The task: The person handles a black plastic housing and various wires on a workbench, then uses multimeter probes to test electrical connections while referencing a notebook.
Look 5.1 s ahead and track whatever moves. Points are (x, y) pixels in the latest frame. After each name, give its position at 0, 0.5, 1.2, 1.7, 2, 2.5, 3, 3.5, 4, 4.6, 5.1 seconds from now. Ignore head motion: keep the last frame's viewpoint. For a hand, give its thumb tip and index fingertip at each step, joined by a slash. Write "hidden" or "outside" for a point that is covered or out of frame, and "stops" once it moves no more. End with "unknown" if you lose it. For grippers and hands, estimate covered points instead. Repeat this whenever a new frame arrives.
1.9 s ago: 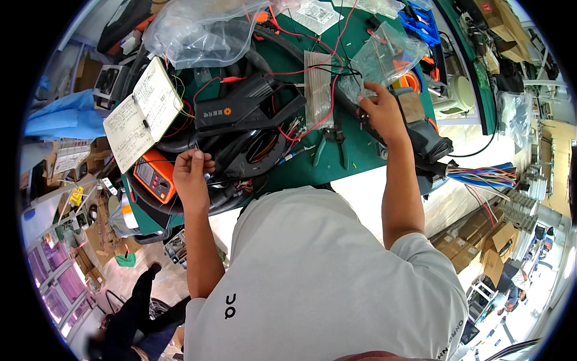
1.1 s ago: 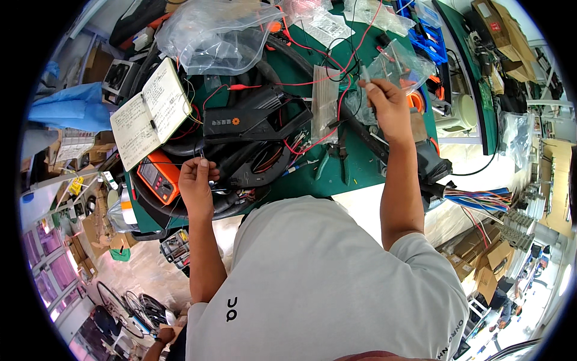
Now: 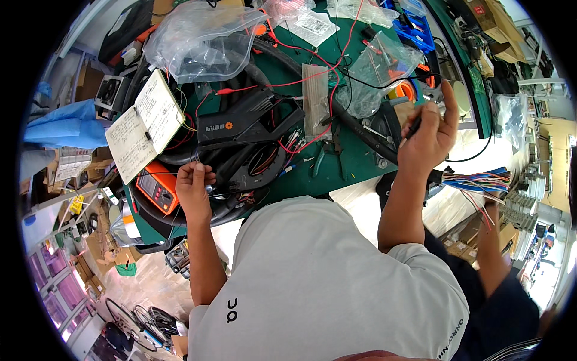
black multimeter probe: (416, 125) (315, 85) (307, 83) (299, 67) (307, 81) (337, 106) (375, 143) (353, 166) (287, 144) (315, 128) (351, 158)
black alligator clip lead: hidden (324, 72) (317, 77) (318, 90) (319, 99) (322, 117) stops
right hand: (426, 102)/(438, 83) (319, 74)/(319, 81) (315, 77)/(309, 79) (313, 65)/(305, 69) (312, 67)/(308, 71) (376, 58)/(365, 68) (385, 117)/(372, 121) (354, 147)/(356, 134) (288, 149)/(291, 136) (322, 128)/(316, 126) (355, 154)/(361, 150)

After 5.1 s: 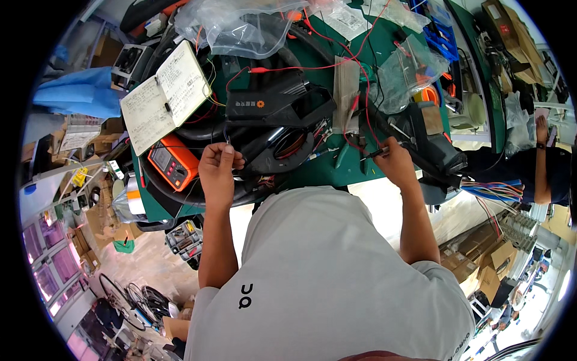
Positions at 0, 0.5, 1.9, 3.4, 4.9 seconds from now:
red multimeter probe: (353, 106) (350, 114) (227, 166) (238, 172) (255, 151)
black multimeter probe: (375, 153) (344, 123) (285, 166) (259, 155) (244, 165)
thin blue wire: (226, 135) (227, 131) (224, 133) (227, 137) (221, 150)
left hand: (228, 145)/(229, 147) (228, 140)/(228, 140) (248, 143)/(248, 141) (255, 155)/(257, 152) (236, 164)/(235, 166)
right hand: (380, 151)/(386, 147) (349, 122)/(358, 118) (271, 159)/(275, 156) (266, 162)/(250, 150) (284, 13)/(291, 19)

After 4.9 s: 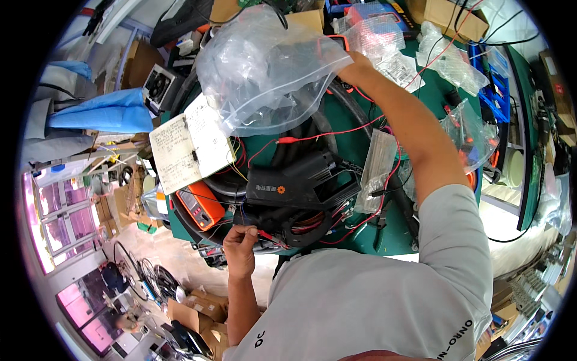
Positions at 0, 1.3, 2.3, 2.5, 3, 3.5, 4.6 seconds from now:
small orange digital multimeter: (340, 52) (378, 80) (383, 79) stops
black multimeter probe: (261, 232) hidden (277, 231) (277, 231) (266, 228) (286, 195) (249, 218)
thin blue wire: (242, 214) (242, 210) (246, 204) (246, 203) (244, 200) (241, 205) (240, 209)
left hand: (254, 230)/(253, 230) (261, 221)/(262, 221) (269, 224)/(272, 221) (268, 225)/(271, 221) (266, 222)/(267, 220) (258, 220)/(257, 220) (254, 229)/(253, 229)
right hand: (326, 56)/(335, 60) (382, 86)/(384, 89) (275, 246)/(260, 232) (274, 244)/(256, 232) (272, 245)/(258, 230) (280, 211)/(287, 204) (348, 100)/(363, 92)

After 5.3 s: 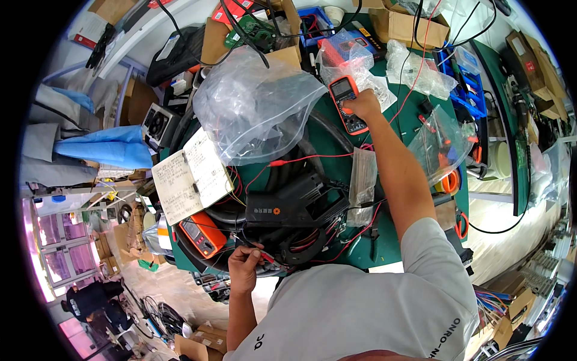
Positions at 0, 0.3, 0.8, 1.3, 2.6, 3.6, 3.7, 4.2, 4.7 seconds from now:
small orange digital multimeter: (348, 106) (343, 100) (338, 113) (339, 114) (343, 106) (351, 83) (357, 82) (354, 99) (344, 103)
left hand: (257, 251)/(256, 252) (257, 251)/(255, 252) (257, 251)/(256, 252) (258, 252)/(257, 253) (264, 243)/(266, 244) (266, 240)/(269, 241) (267, 241)/(269, 242) (261, 248)/(262, 250) (258, 252)/(258, 254)
right hand: (344, 103)/(360, 99) (344, 99)/(349, 91) (355, 118)/(347, 100) (357, 114)/(352, 108) (332, 104)/(337, 96) (352, 70)/(347, 74) (361, 69)/(352, 75) (363, 89)/(354, 87) (350, 92)/(343, 95)

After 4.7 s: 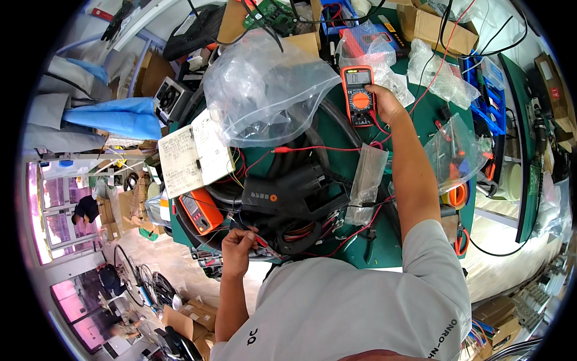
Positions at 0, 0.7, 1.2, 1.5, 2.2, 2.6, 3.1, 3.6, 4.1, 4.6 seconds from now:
red multimeter probe: hidden (264, 239) (264, 235) (266, 233) (267, 239) (267, 239) (269, 241) (265, 225) (269, 225) (285, 222)
black multimeter probe: (244, 223) (244, 223) (244, 223) (244, 223) (244, 223) (244, 223) (244, 223) (244, 223) (247, 221) (266, 218)
thin blue wire: (239, 219) (237, 209) (238, 209) (239, 208) (241, 210) (241, 210) (241, 211) (241, 212) (239, 210) (236, 201)
left hand: (251, 234)/(251, 237) (252, 226)/(252, 226) (250, 226)/(254, 224) (250, 225)/(256, 222) (254, 227)/(260, 223) (255, 227)/(260, 223) (256, 230)/(261, 226) (257, 233)/(263, 227) (251, 226)/(258, 224) (235, 214)/(237, 209)
right hand: (367, 85)/(359, 87) (269, 250)/(274, 237) (267, 243)/(271, 239) (270, 242)/(274, 238) (271, 246)/(275, 242) (272, 246)/(276, 243) (272, 247)/(276, 243) (261, 233)/(266, 226) (266, 232)/(271, 225) (279, 231)/(284, 227)

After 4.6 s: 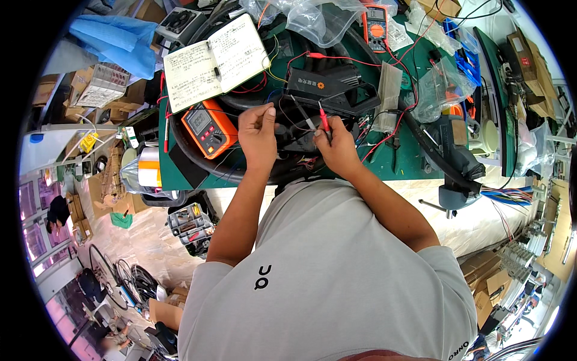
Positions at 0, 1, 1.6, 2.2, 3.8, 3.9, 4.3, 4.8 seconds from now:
red multimeter probe: (325, 121) (329, 124) (331, 140) (315, 145) (315, 145) (315, 145) (316, 144) (319, 154)
black multimeter probe: (306, 116) (310, 116) (312, 130) (300, 145) (299, 138) (299, 138) (302, 137) (301, 148)
thin blue wire: (274, 95) (277, 94) (274, 92) (273, 91) (273, 92) (272, 93) (271, 102) (276, 109)
left hand: (273, 110)/(272, 107) (282, 108)/(283, 106) (273, 105)/(277, 105) (267, 105)/(271, 106) (266, 104)/(269, 108) (266, 105)/(269, 108) (259, 122)/(258, 121) (280, 131)/(285, 128)
right hand: (318, 132)/(322, 128) (319, 136)/(327, 130) (323, 150)/(330, 142) (311, 155)/(318, 147) (311, 156)/(319, 147) (312, 156)/(319, 146) (313, 156)/(320, 146) (315, 163)/(319, 153)

